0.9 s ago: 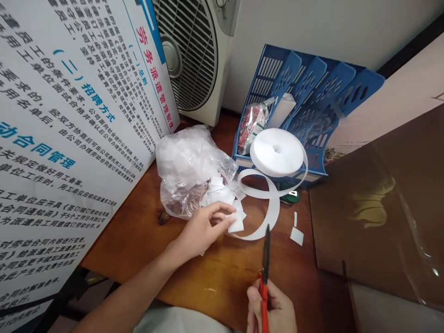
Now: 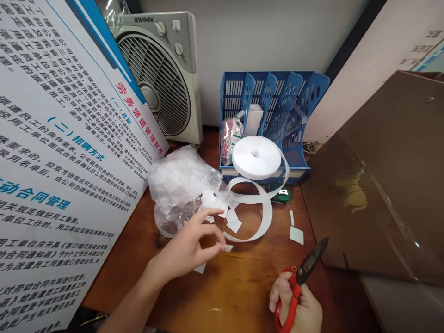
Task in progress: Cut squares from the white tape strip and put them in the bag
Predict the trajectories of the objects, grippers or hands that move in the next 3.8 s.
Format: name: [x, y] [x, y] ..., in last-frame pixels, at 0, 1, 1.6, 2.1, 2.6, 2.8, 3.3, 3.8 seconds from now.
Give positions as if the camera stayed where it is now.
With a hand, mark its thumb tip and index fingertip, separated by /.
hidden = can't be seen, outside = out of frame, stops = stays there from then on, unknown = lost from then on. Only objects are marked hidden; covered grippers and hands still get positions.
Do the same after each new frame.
red-handled scissors: [297, 282] [285, 267] [280, 266] stops
white tape strip: [267, 209] [272, 219] [271, 216] stops
white tape square: [228, 248] [244, 259] [241, 259] [240, 260] [243, 256] stops
left hand: [224, 241]/[225, 244] [244, 253]/[239, 256] [241, 254]/[238, 255] [241, 256]/[237, 255] [244, 256]/[243, 249] [244, 255]/[241, 247] stops
right hand: [275, 274]/[278, 283] [255, 259]/[269, 274] [249, 264]/[264, 275] [247, 265]/[260, 273] [251, 264]/[261, 270] [250, 264]/[258, 267] stops

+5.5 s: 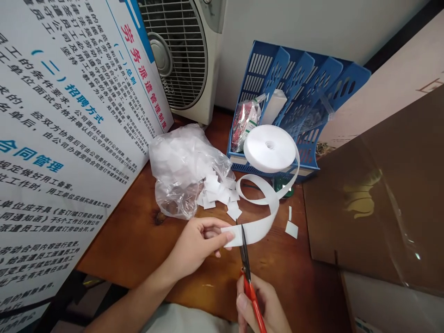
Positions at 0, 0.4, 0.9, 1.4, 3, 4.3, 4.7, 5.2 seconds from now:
red-handled scissors: hidden [248, 276] [250, 276] [251, 276] [248, 279] hidden hidden [277, 262]
white tape square: [232, 236] [233, 237] [235, 238] [236, 238] [234, 240] [214, 197] [214, 183] [227, 232]
left hand: [236, 234]/[237, 229] [238, 235]/[238, 230] [241, 236]/[241, 231] [240, 237]/[242, 231] [241, 238]/[240, 236] [215, 199]/[214, 201] [214, 190]/[214, 191] [226, 228]/[228, 232]

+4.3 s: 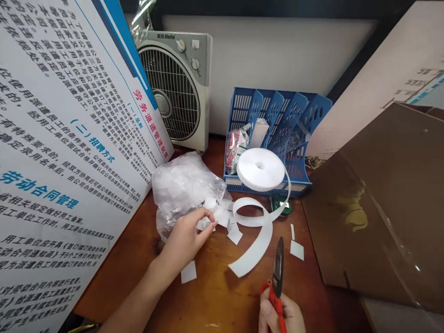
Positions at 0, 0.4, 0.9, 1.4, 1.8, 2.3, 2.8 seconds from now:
red-handled scissors: hidden hidden [284, 289] [280, 288] [280, 271] [282, 273] [274, 278]
white tape strip: [266, 227] [266, 227] [268, 228] [260, 224] [275, 233] [280, 233] [277, 230]
white tape square: [212, 220] [212, 207] [226, 256] [241, 265] [243, 286] [241, 268] [239, 271]
left hand: [213, 223]/[213, 225] [212, 213]/[212, 214] [225, 253]/[227, 256] [240, 262]/[240, 264] [245, 283]/[240, 282] [242, 263]/[237, 258] [241, 263]/[240, 261]

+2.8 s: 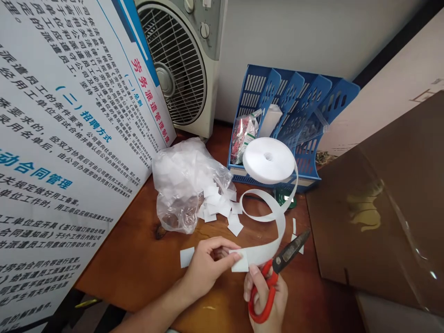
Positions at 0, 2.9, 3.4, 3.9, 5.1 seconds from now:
red-handled scissors: [275, 270] hidden hidden [246, 290] [253, 291]
white tape strip: [280, 223] [271, 217] stops
white tape square: [239, 261] [231, 253] [231, 251] [230, 250] [230, 247]
left hand: [242, 254]/[241, 252] [235, 249]/[237, 246] [236, 247]/[237, 246] [236, 247]/[238, 246] [232, 243]/[232, 238]

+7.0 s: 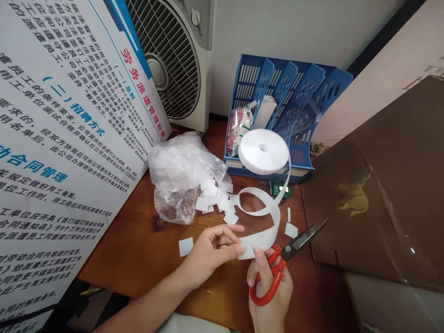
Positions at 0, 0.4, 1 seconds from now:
left hand: [244, 248]/[237, 248] [245, 241]/[238, 233] [245, 247]/[243, 240]

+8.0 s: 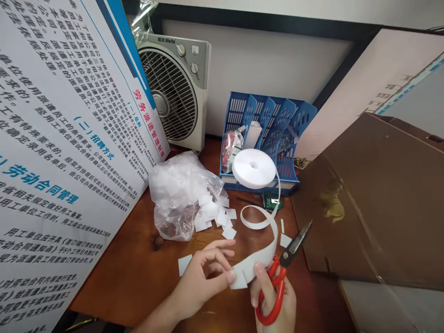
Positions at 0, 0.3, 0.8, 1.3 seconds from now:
white tape square: [238, 277] [243, 269] [243, 260] [242, 261]
left hand: [235, 275]/[230, 277] [242, 263]/[236, 265] [245, 261]/[243, 255] [245, 264]/[245, 256]
right hand: [255, 263]/[259, 279] [257, 267]/[259, 279] [251, 264]/[259, 269] [252, 263]/[259, 268]

